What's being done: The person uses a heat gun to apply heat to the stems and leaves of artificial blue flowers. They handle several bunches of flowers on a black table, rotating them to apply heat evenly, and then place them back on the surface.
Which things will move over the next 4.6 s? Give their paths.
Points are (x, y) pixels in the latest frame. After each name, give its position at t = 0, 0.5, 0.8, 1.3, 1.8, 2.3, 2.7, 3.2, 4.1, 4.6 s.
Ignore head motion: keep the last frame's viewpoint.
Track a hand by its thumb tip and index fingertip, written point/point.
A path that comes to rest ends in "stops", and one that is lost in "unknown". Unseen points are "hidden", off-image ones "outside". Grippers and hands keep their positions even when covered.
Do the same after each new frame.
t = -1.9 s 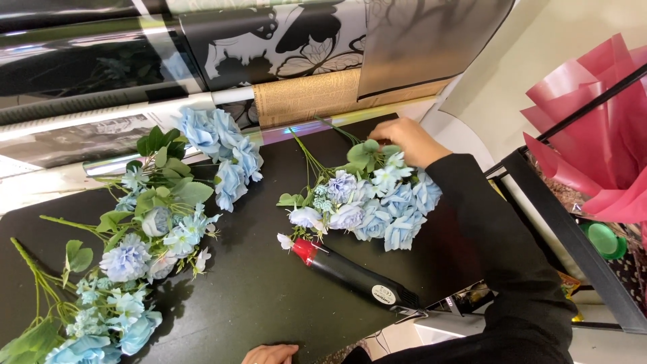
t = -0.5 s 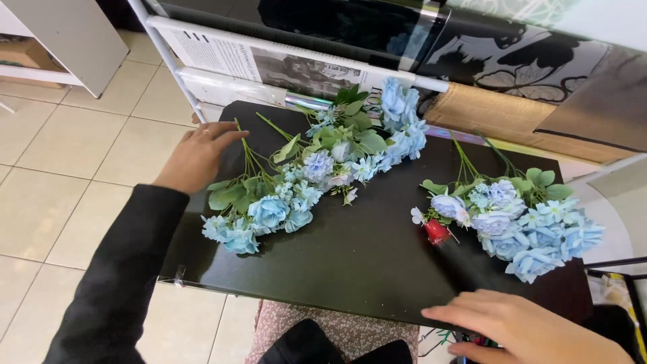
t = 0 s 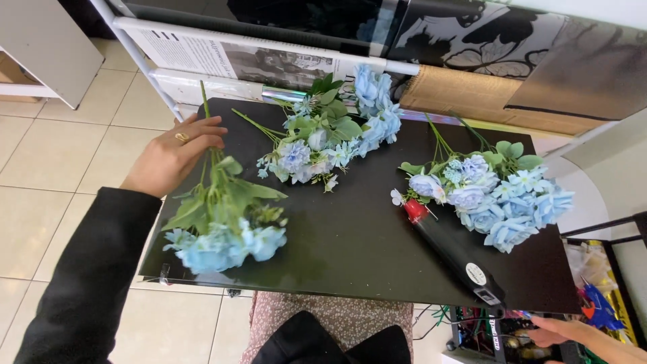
light blue artificial flower bunch: (222, 212) (309, 124) (345, 173) (367, 211) (358, 218) (346, 274) (335, 251) (292, 228) (279, 207) (240, 209)
left hand: (210, 146)/(219, 145) (277, 188)/(271, 177) (342, 252)/(335, 238) (353, 288)/(355, 247) (349, 268)/(350, 259) (333, 312)/(328, 287) (341, 336)/(345, 297) (319, 286)/(320, 273) (293, 282)/(299, 240) (277, 275)/(272, 239)
right hand: (592, 363)/(533, 317) (395, 315)/(383, 277) (345, 254)/(345, 220) (358, 266)/(359, 255) (373, 264)/(375, 242) (373, 287)/(381, 265) (355, 303)/(360, 295) (439, 264)/(446, 245) (465, 274)/(478, 249) (455, 280)/(458, 259)

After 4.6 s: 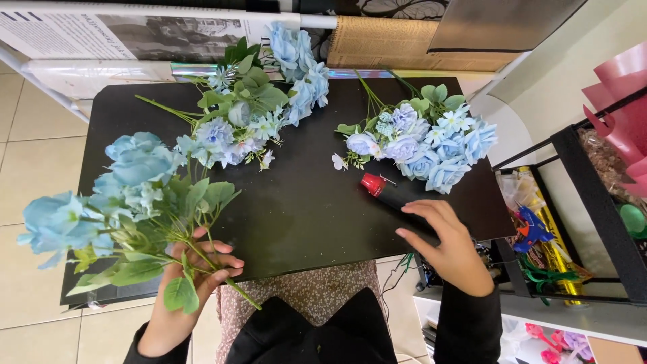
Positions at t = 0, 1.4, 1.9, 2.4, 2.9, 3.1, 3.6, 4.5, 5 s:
light blue artificial flower bunch: (142, 212) (228, 213) (230, 258) stops
black heat gun with red nozzle: (407, 202) (416, 205) (540, 217) (491, 247) (477, 245) (463, 245) (450, 248) (457, 242) (450, 242)
left hand: (223, 270)/(210, 234) (167, 196)/(195, 193) (131, 209)/(165, 162) (342, 149)/(340, 144) (357, 160)/(355, 168) (365, 162)/(361, 174) (364, 153)/(361, 157) (357, 147)/(363, 141) (360, 141)/(361, 142)
right hand: (402, 233)/(403, 211) (423, 230)/(436, 203) (509, 259)/(512, 242) (478, 288)/(478, 270) (462, 285)/(464, 267) (450, 286)/(456, 264) (440, 285)/(442, 266) (432, 293)/(432, 251) (443, 278)/(419, 255)

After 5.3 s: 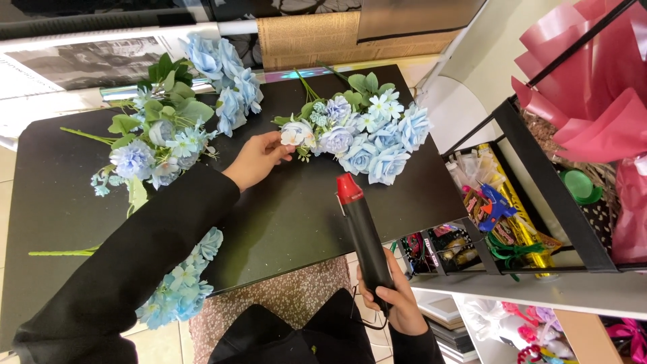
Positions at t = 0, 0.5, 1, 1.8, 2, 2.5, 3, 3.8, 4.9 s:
black heat gun with red nozzle: (365, 238) (381, 238) (397, 239) (395, 240) (390, 241) (389, 241) (385, 241) (383, 237) (377, 222)
left hand: (292, 147)/(294, 148) (277, 166)/(291, 147) (246, 165)/(260, 164) (309, 130)/(294, 147) (314, 130)/(303, 133) (316, 120)/(304, 139) (314, 124)/(312, 138) (311, 144)/(310, 145) (300, 152)/(304, 153)
right hand: (375, 288)/(367, 249) (387, 284)/(383, 252) (395, 283)/(392, 255) (395, 281)/(396, 249) (390, 282)/(393, 251) (391, 280)/(391, 251) (388, 279)/(392, 247) (387, 278)/(390, 245) (402, 270)/(379, 223)

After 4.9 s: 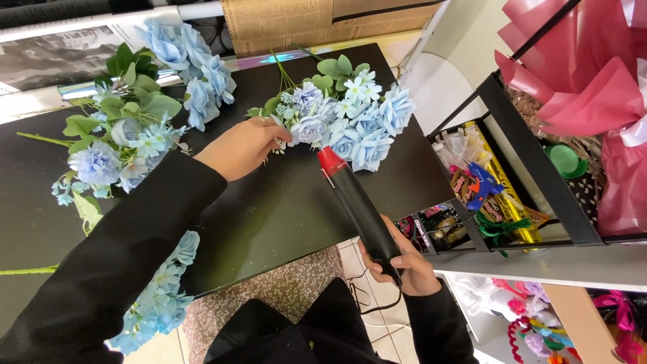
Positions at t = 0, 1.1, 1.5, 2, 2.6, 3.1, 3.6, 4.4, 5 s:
black heat gun with red nozzle: (361, 212) (357, 224) (365, 204) (352, 204) (347, 199) (429, 198) (356, 197) (344, 185) (408, 206)
left hand: (278, 143)/(283, 143) (262, 139)/(282, 135) (254, 141)/(278, 135) (259, 132)/(281, 132) (262, 129)/(283, 131) (251, 136)/(222, 159) (213, 159)/(195, 168) (48, 232)/(52, 240) (3, 298)/(21, 290)
right hand: (388, 261)/(364, 213) (384, 269)/(370, 217) (381, 249)/(377, 195) (367, 246)/(362, 196) (360, 240)/(357, 192) (439, 252)/(448, 202) (367, 241)/(370, 194) (356, 226)/(360, 181) (401, 294)/(407, 234)

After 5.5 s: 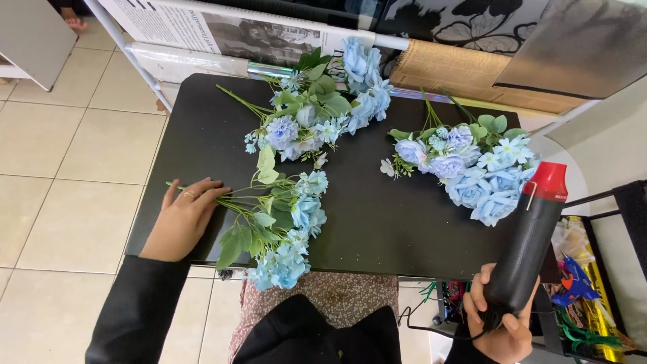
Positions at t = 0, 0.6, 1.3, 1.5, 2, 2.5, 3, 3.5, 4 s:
light blue artificial flower bunch: (273, 220) (358, 182) (370, 180) (368, 198) (374, 189) (369, 186) stops
black heat gun with red nozzle: (526, 245) (527, 263) (495, 269) (504, 266) (505, 276) (449, 267) (379, 276) (372, 263) (374, 261)
left hand: (212, 202)/(226, 190) (293, 196)/(299, 184) (319, 192)/(325, 189) (316, 208)/(327, 202) (318, 192)/(325, 189) (325, 193)/(327, 184) stops
right hand: (506, 311)/(523, 268) (536, 316)/(521, 276) (493, 310)/(483, 274) (500, 310)/(490, 279) (509, 321)/(490, 282) (436, 333)/(455, 273) (385, 342)/(393, 275) (373, 318)/(386, 265) (377, 315)/(386, 262)

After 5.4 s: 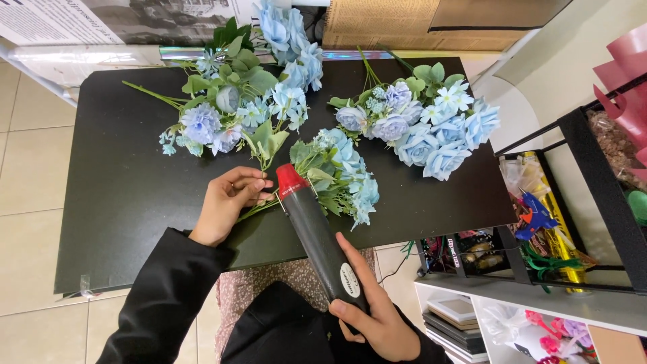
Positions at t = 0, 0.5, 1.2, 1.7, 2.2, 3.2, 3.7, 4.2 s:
light blue artificial flower bunch: (311, 166) (313, 167) (313, 164) (312, 165) (312, 163) (312, 176) stops
black heat gun with red nozzle: (320, 240) (321, 239) (320, 241) (321, 240) (330, 245) (419, 291) (415, 286) (412, 280)
left hand: (261, 184)/(264, 179) (261, 184)/(264, 180) (261, 183)/(265, 178) (260, 183)/(264, 179) (259, 183)/(261, 178) (247, 185)/(264, 190) stops
right hand: (333, 299)/(337, 236) (333, 294)/(336, 232) (334, 300)/(336, 234) (332, 301)/(338, 235) (345, 301)/(344, 237) (449, 333)/(437, 281) (450, 338)/(420, 270) (443, 330)/(414, 263)

